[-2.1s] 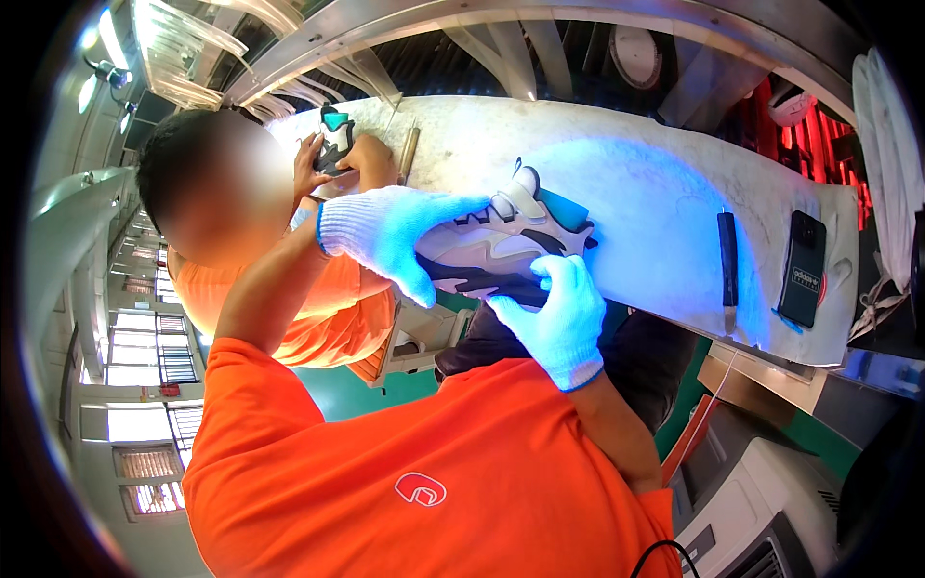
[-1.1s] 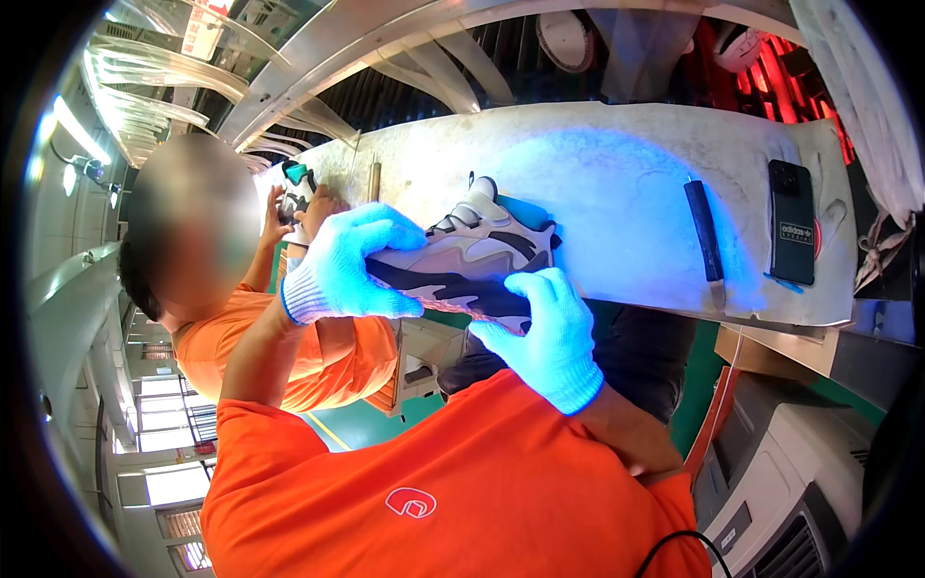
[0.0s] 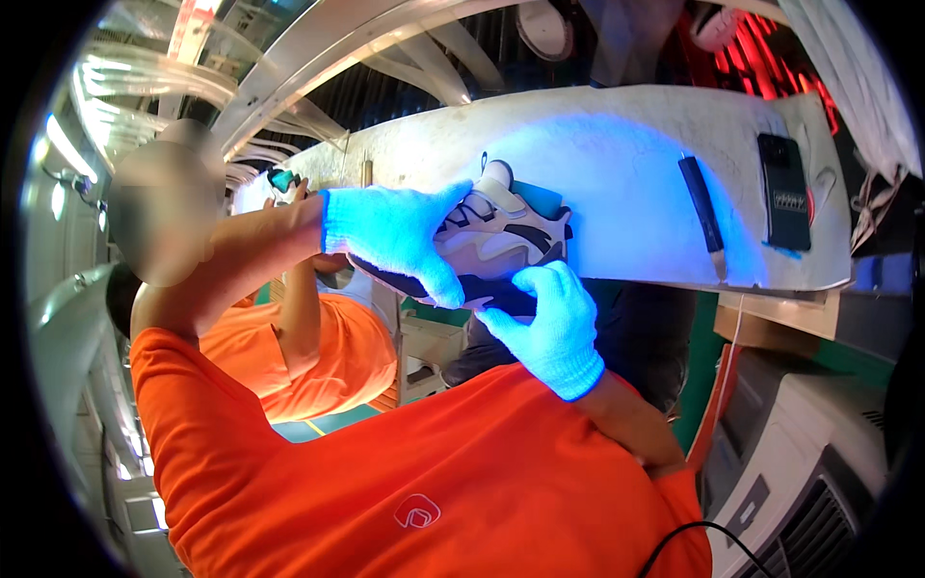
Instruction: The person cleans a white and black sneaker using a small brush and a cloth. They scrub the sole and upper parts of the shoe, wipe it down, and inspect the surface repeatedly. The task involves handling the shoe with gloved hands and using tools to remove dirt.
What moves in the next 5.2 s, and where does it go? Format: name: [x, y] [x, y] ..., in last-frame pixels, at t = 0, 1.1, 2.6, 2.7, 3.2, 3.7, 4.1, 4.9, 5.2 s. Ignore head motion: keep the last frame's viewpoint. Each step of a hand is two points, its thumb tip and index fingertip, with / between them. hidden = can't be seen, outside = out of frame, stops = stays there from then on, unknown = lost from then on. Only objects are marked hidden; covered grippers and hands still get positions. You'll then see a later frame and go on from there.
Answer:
left hand: [452, 305]/[470, 209] [466, 293]/[459, 221] [477, 289]/[470, 223] [477, 289]/[471, 222] [480, 293]/[466, 226] [500, 287]/[466, 229] [463, 241]/[486, 237] [413, 314]/[438, 222] [432, 302]/[433, 229]
right hand: [486, 312]/[519, 285] [481, 313]/[511, 289] [498, 306]/[516, 271] [498, 307]/[518, 259] [500, 308]/[521, 235] [502, 307]/[513, 238] [507, 301]/[512, 229] [522, 300]/[532, 218] [533, 312]/[546, 262]

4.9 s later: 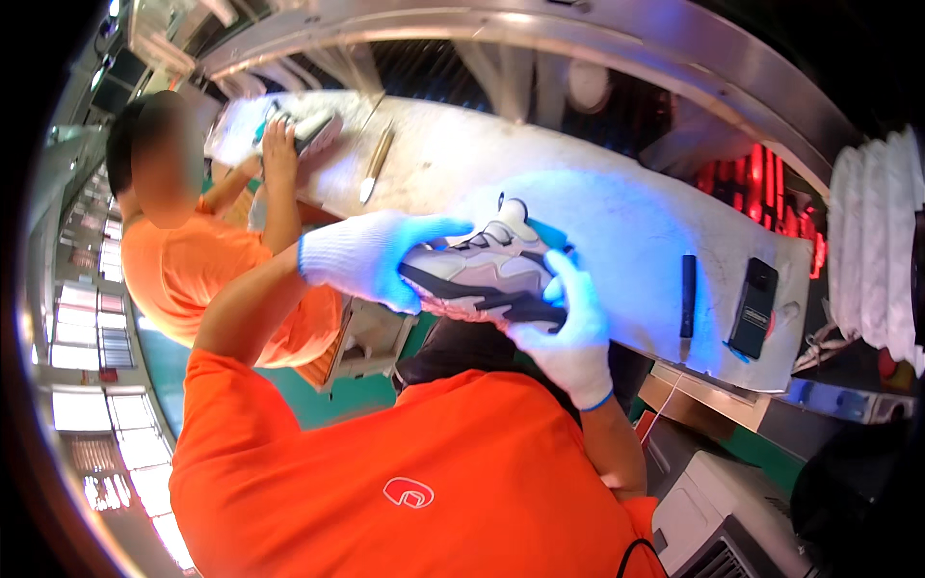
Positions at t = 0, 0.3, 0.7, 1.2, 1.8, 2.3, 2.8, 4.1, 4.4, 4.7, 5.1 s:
white and black sneaker: [488, 270] [511, 280] [527, 266] [619, 261] [581, 318] [482, 296] [510, 298] [541, 295] [543, 327] [549, 317] [586, 294]
left hand: [411, 309]/[464, 229] [451, 309]/[469, 239] [488, 272]/[504, 214] [542, 328]/[541, 289] [547, 370]/[541, 329] [463, 398]/[448, 357] [479, 406]/[478, 381] [522, 422]/[557, 372] [516, 387]/[522, 315] [523, 395]/[516, 357] [551, 366]/[553, 332]
right hand: [512, 326]/[551, 258] [517, 339]/[548, 301] [530, 325]/[568, 283] [598, 316]/[612, 286] [574, 394]/[629, 303] [425, 381]/[472, 311] [471, 409]/[499, 354] [531, 416]/[547, 375] [550, 406]/[569, 360] [529, 385]/[548, 352] [564, 397]/[599, 359]

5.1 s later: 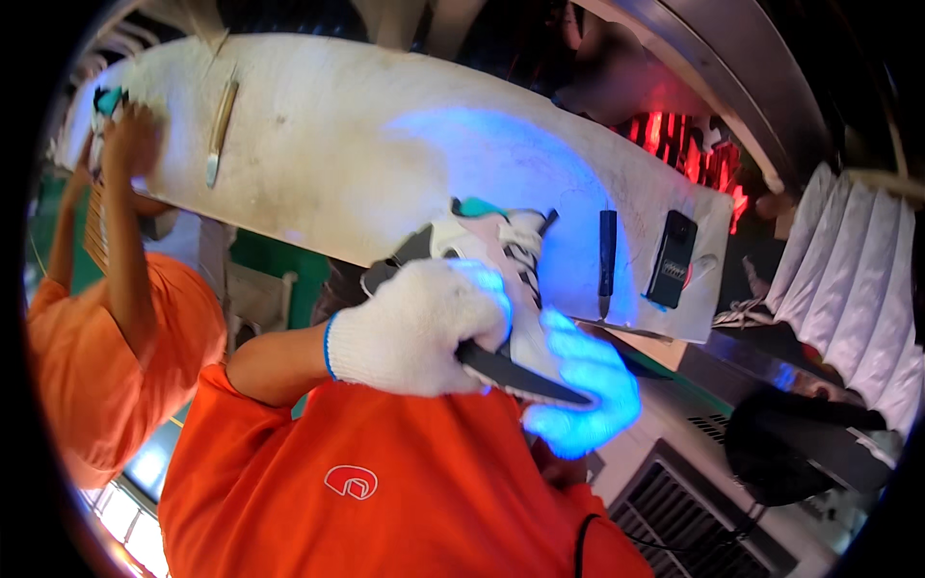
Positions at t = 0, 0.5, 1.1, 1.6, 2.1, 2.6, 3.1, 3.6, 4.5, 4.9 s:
white and black sneaker: [509, 289] [462, 203] [450, 193] [463, 229] [464, 223] [468, 196] [438, 216] [538, 205] [612, 262] [601, 304]
left hand: [479, 373]/[476, 341] [461, 305]/[462, 264] [466, 306]/[493, 252] [429, 275]/[433, 235] [442, 280]/[450, 227] [440, 276]/[464, 218] [371, 170]/[384, 132] [462, 283]/[514, 172] [531, 283]/[556, 166] [523, 328]/[569, 205]
right hand: [506, 413]/[544, 380] [462, 311]/[502, 246] [467, 298]/[503, 243] [469, 294]/[508, 242] [463, 296]/[504, 245] [467, 261]/[486, 217] [514, 253]/[545, 234] [559, 174]/[529, 150] [634, 362]/[667, 192] [603, 391]/[685, 249]

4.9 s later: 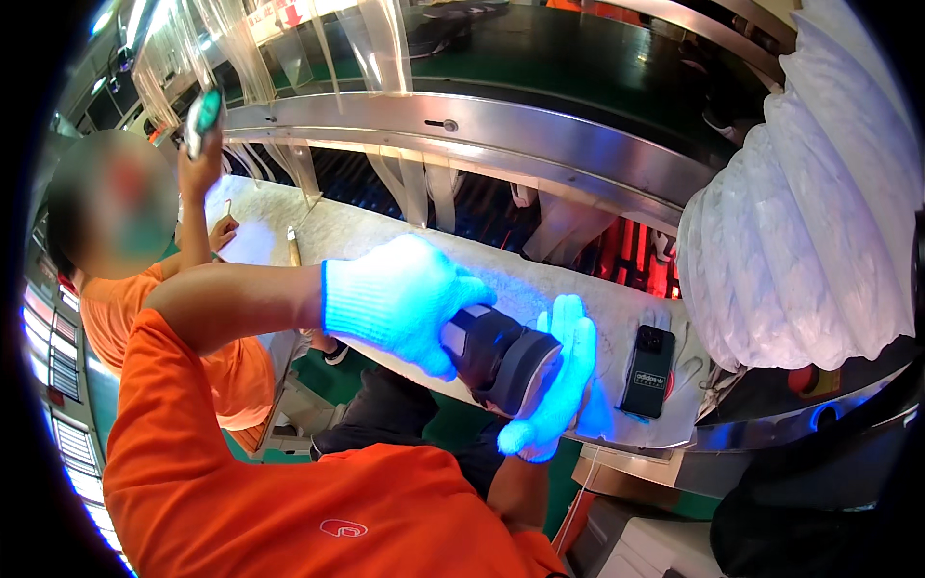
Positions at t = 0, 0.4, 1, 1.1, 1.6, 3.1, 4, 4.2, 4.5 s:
white and black sneaker: [499, 358] [507, 368] [504, 373] [505, 374] [534, 383] [482, 417] [394, 348] stops
black-handled scraper tool: [562, 359] [562, 359] [562, 359] [562, 359] [562, 359] [562, 359] [562, 359] [562, 359] [532, 357]
left hand: [440, 369]/[481, 296] [442, 377]/[486, 307] [437, 375]/[486, 316] [443, 376]/[489, 318] [483, 391]/[509, 336] [456, 465]/[465, 412] [373, 434]/[375, 283] [359, 407]/[360, 299] [361, 409]/[367, 302]
right hand: [500, 429]/[578, 318] [489, 448]/[566, 338] [460, 449]/[555, 340] [463, 448]/[558, 341] [547, 456]/[606, 332] [529, 470]/[544, 401] [460, 425]/[537, 367] [546, 348]/[587, 329] [534, 343]/[546, 338]

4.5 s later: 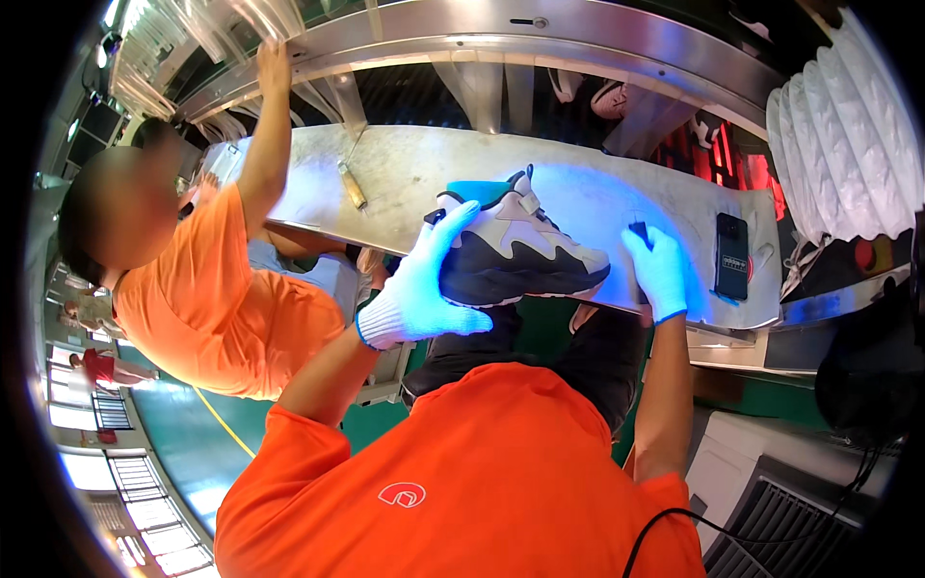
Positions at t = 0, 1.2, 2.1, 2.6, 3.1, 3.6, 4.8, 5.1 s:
white and black sneaker: [517, 249] [518, 249] [524, 244] [505, 242] [504, 238] [510, 236] [514, 242] [500, 243]
black-handled scraper tool: [639, 243] [578, 244] [592, 244] [561, 240] [566, 240] [565, 234] [546, 248] hidden
left hand: [484, 325]/[472, 206] [504, 328]/[518, 208] [503, 329]/[507, 220] [490, 295]/[476, 218] [486, 282]/[472, 212] [488, 294]/[481, 206] [504, 298]/[493, 237] [497, 305]/[452, 215]
right hand: [626, 233]/[634, 228] [621, 167]/[591, 186] [630, 173]/[605, 199] [592, 172]/[569, 196] [612, 174]/[592, 202] [616, 173]/[592, 196] [526, 277]/[561, 203] [511, 282]/[541, 207]

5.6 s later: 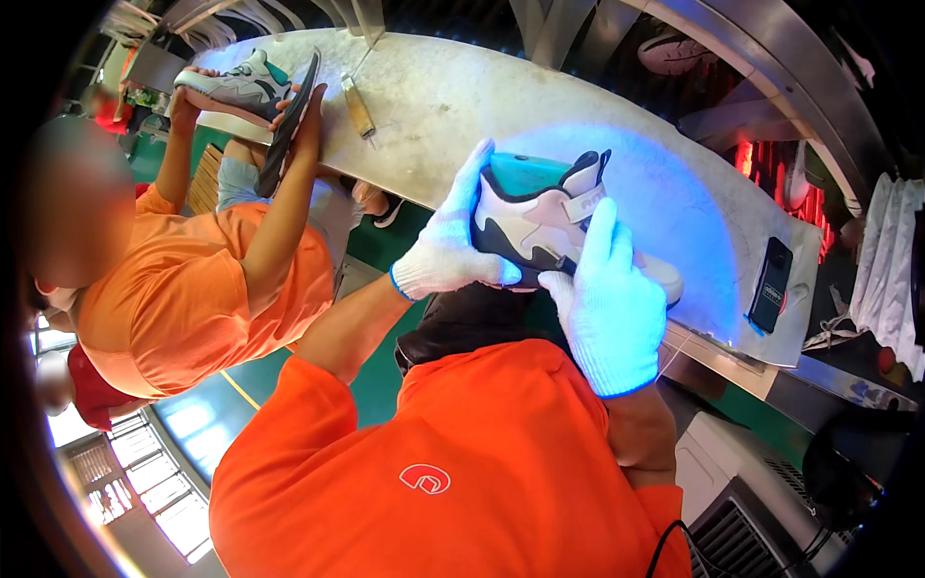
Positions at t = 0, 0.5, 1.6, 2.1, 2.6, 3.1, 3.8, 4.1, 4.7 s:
white and black sneaker: [546, 228] [559, 230] [570, 202] [563, 170] [592, 223] [592, 235] [622, 249] [624, 247] [612, 216]
black-handled scraper tool: hidden hidden hidden [700, 272] [699, 227] [680, 205] [676, 223] hidden hidden
left hand: [517, 280]/[482, 147] [537, 271]/[490, 141] [556, 202]/[530, 123] [652, 259]/[663, 205] [514, 234]/[542, 160] [539, 273]/[581, 150] [584, 280]/[628, 166] [602, 290]/[649, 181] [605, 283]/[648, 171]
right hand: [555, 279]/[613, 207] [575, 288]/[618, 219] [593, 256]/[633, 220] [716, 215]/[704, 206] [671, 198]/[668, 194] [645, 192]/[654, 197] [723, 160]/[694, 168] [728, 174]/[695, 172] [740, 162]/[702, 152]

